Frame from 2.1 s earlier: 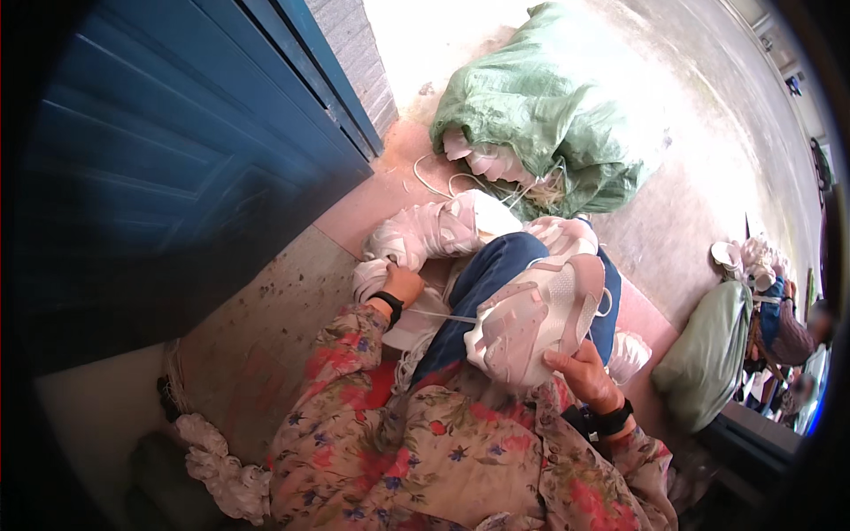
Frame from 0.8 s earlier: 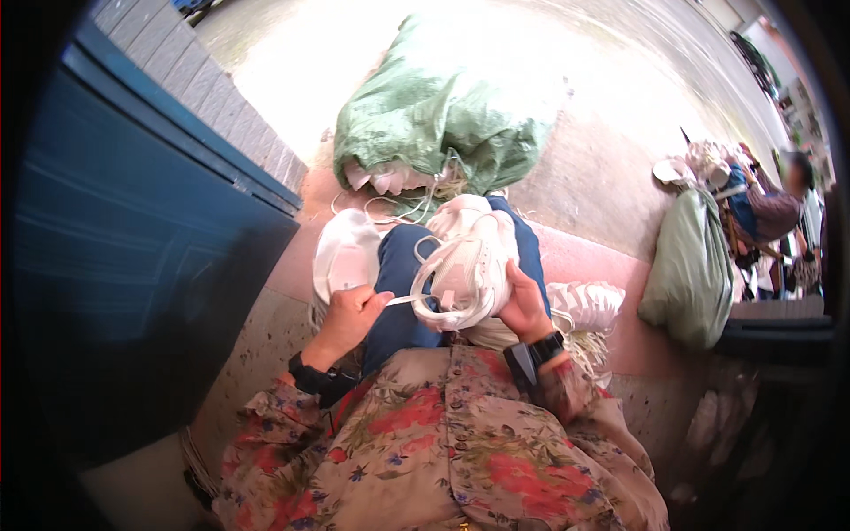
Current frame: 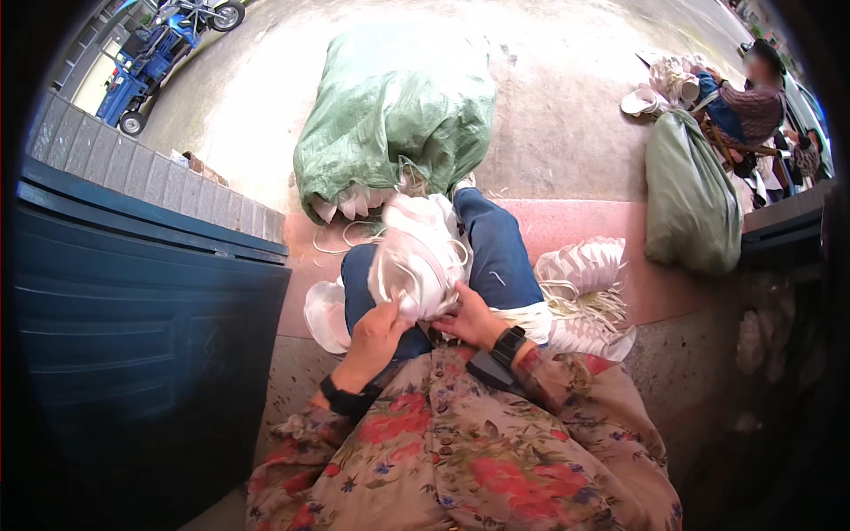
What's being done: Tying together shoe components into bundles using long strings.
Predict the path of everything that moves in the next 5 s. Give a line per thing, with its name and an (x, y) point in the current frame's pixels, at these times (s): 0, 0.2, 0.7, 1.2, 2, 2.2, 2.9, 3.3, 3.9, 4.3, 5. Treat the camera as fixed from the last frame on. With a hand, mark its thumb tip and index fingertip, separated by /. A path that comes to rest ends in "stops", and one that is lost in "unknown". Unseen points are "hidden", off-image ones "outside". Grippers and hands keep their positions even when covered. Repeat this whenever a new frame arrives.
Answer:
white shoelace: hidden hidden hidden hidden (489, 314) (484, 308) (451, 280) (448, 314) (474, 270) (434, 255) (432, 255)
white bundling string: (379, 281) (377, 331) stops
left hand: (412, 326)/(407, 304) (424, 332)/(429, 308) (409, 300)/(395, 292) (413, 298)/(401, 297) (476, 319)/(475, 315) (472, 308)/(474, 304) (423, 282)/(432, 311) (448, 293)/(453, 305) (433, 272)/(430, 271) (428, 262)/(421, 260) (426, 258)/(419, 256)
right hand: (455, 286)/(440, 295) (461, 286)/(441, 291) (452, 286)/(461, 268) (450, 301)/(457, 284) (509, 315)/(501, 314) (502, 309)/(494, 305) (468, 278)/(477, 287) (447, 319)/(457, 327) (479, 204)/(472, 189) (444, 256)/(446, 258) (444, 258)/(448, 258)

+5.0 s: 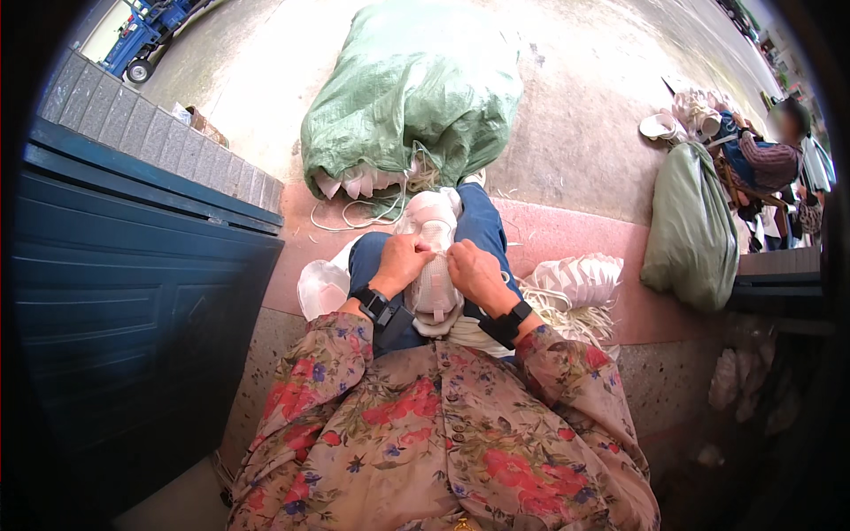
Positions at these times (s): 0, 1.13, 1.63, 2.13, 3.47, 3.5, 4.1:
left hand: (433, 254)/(425, 250) (120, 305)/(124, 302) (236, 231)/(235, 224) (445, 259)/(448, 263) (410, 255)/(407, 256) (410, 254)/(407, 256) (425, 263)/(416, 259)
right hand: (452, 257)/(455, 257) (647, 249)/(642, 247) (656, 229)/(651, 212) (463, 261)/(465, 263) (458, 268)/(449, 257) stops

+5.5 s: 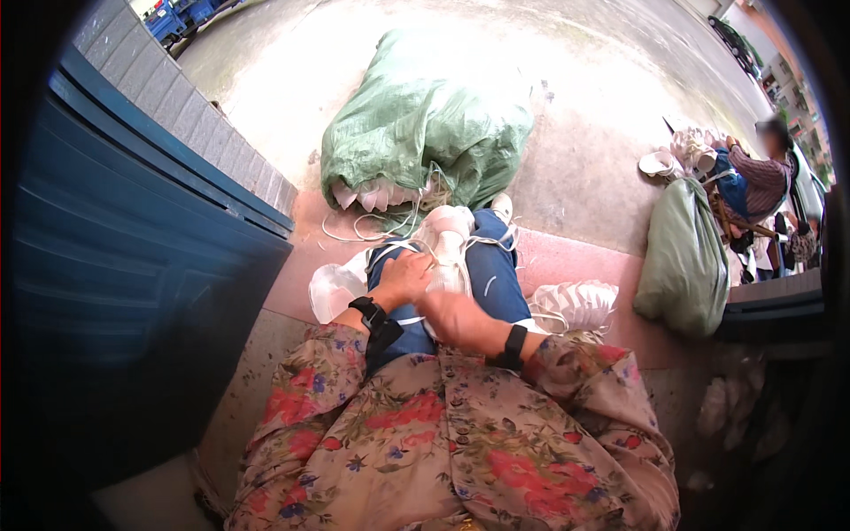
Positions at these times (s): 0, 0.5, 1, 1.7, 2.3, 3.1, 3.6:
stack of pink and white shoe uppers: (448, 259) (445, 250) (456, 233) (456, 233) (451, 273) stops
white shoelace: (433, 259) (429, 255) (505, 265) (467, 256) (467, 251) (481, 249) (464, 257)
left hand: (430, 274)/(429, 265) (430, 269)/(432, 263) (489, 269)/(487, 264) (466, 264)/(464, 263) (440, 257)/(435, 255) (467, 249)/(473, 240) (425, 240)/(425, 236)
right hand: (428, 319)/(423, 306) (438, 273)/(439, 271) (512, 253)/(503, 255) (472, 260)/(465, 255) (780, 82)/(754, 33) unknown

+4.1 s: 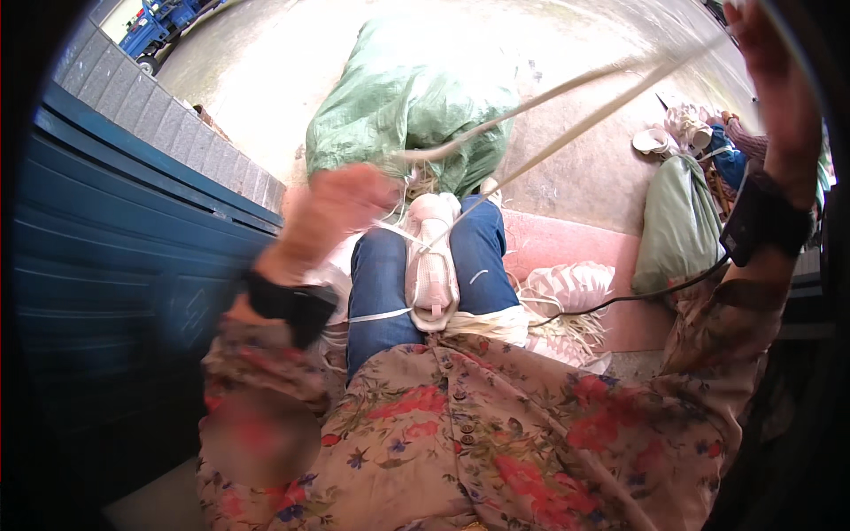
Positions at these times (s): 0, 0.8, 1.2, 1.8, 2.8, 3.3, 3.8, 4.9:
stack of pink and white shoe uppers: (432, 263) (447, 265) stops
white shoelace: (428, 248) (453, 252) (447, 253) (452, 251) (462, 251) (463, 250) (460, 269) (437, 258)
left hand: (378, 190)/(381, 195) (419, 258)/(421, 263) (416, 261)/(417, 261) (430, 260)/(427, 261) (453, 250)/(447, 246) (466, 243)/(465, 230) (433, 254)/(431, 248) (424, 246)/(430, 241)
right hand: (797, 116)/(790, 107) (476, 269)/(476, 273) (469, 267)/(469, 268) (467, 267)/(477, 271) (464, 274)/(462, 268) (476, 256)/(469, 248) (659, 201)/(655, 218) (769, 243)/(763, 283)

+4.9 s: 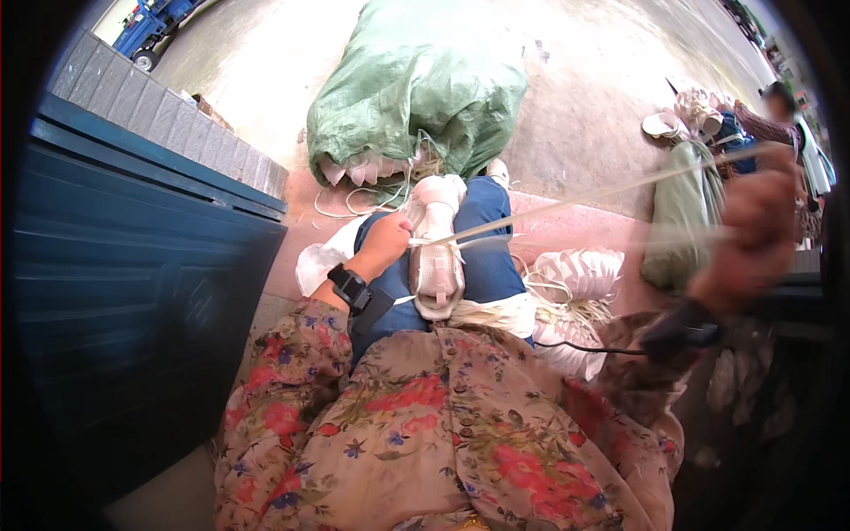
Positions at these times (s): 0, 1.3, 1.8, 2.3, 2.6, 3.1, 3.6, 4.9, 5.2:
white shoelace: (438, 242) (441, 242) (427, 241) (433, 251) (436, 249) (436, 247) (437, 247) (447, 241) (459, 218)
left hand: (408, 235)/(412, 229) (427, 238)/(421, 241) (305, 189)/(312, 187) (313, 214)/(321, 218) (415, 255)/(417, 250) (408, 257)/(407, 253) (412, 253)/(408, 257) (438, 233)/(431, 232) (454, 223)/(448, 221)

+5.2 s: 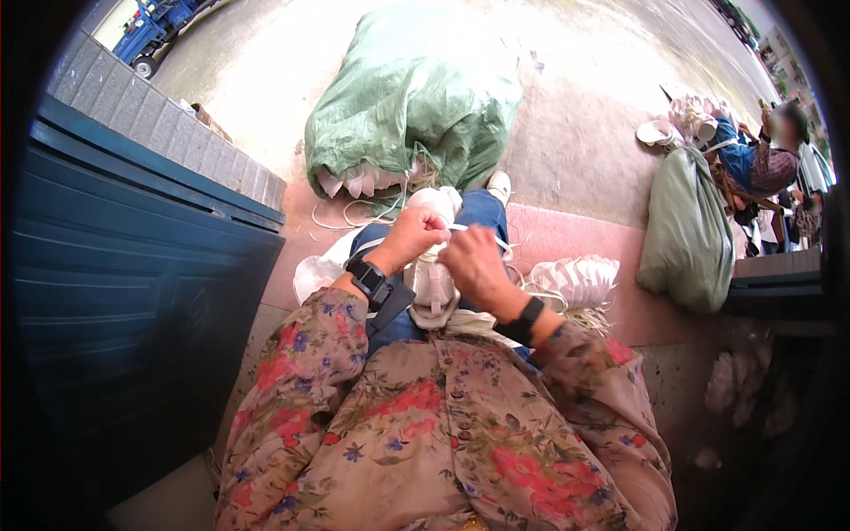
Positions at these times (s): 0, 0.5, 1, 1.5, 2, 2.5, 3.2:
stack of pink and white shoe uppers: (432, 268) (431, 261) (428, 251) (429, 261) stops
white shoelace: (452, 230) (455, 272) (419, 258) (424, 261) (443, 267) (430, 268) (435, 260)
left hand: (446, 235)/(441, 233) (412, 254)/(418, 239) (405, 251)/(406, 238) (401, 245)/(404, 234) (425, 264)/(427, 264) (247, 165)/(253, 181) (425, 273)/(421, 274)
right hand: (457, 260)/(452, 259) (618, 147)/(594, 153) (419, 271)/(413, 271) (570, 209)/(546, 204) (741, 220)/(741, 221) (546, 217)/(540, 205) (461, 282)/(469, 284)

